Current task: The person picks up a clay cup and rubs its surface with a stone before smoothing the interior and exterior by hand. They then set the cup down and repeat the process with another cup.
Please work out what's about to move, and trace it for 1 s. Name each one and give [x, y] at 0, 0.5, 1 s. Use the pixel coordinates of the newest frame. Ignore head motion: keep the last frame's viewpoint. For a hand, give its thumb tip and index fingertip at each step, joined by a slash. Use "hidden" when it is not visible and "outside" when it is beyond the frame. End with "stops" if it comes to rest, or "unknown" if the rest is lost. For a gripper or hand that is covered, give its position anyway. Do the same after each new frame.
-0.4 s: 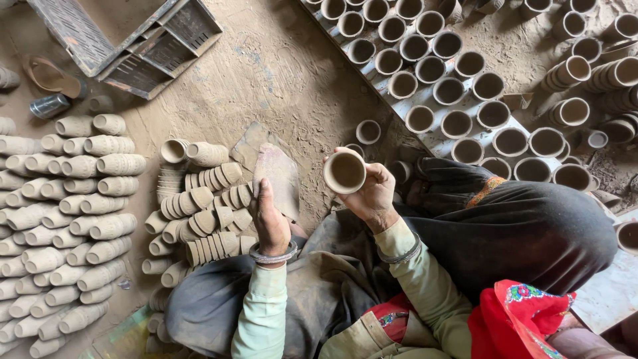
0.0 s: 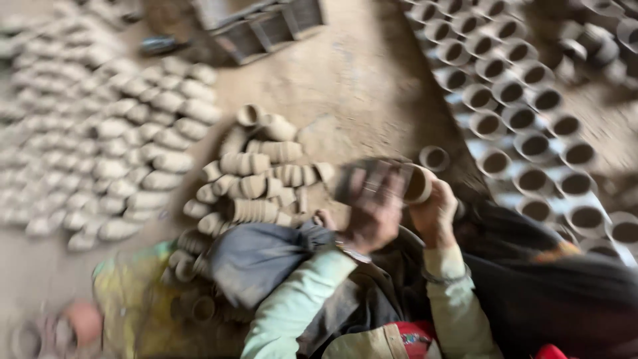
small clay cup: [416, 184] [413, 185] [399, 190]
flat rubbing stone: [361, 182] [387, 194] [364, 215]
left hand: [394, 195]/[394, 164] [412, 204]/[415, 205] [398, 214]/[397, 198]
right hand: [437, 180]/[413, 166] [409, 175]/[408, 175] [401, 173]/[392, 175]

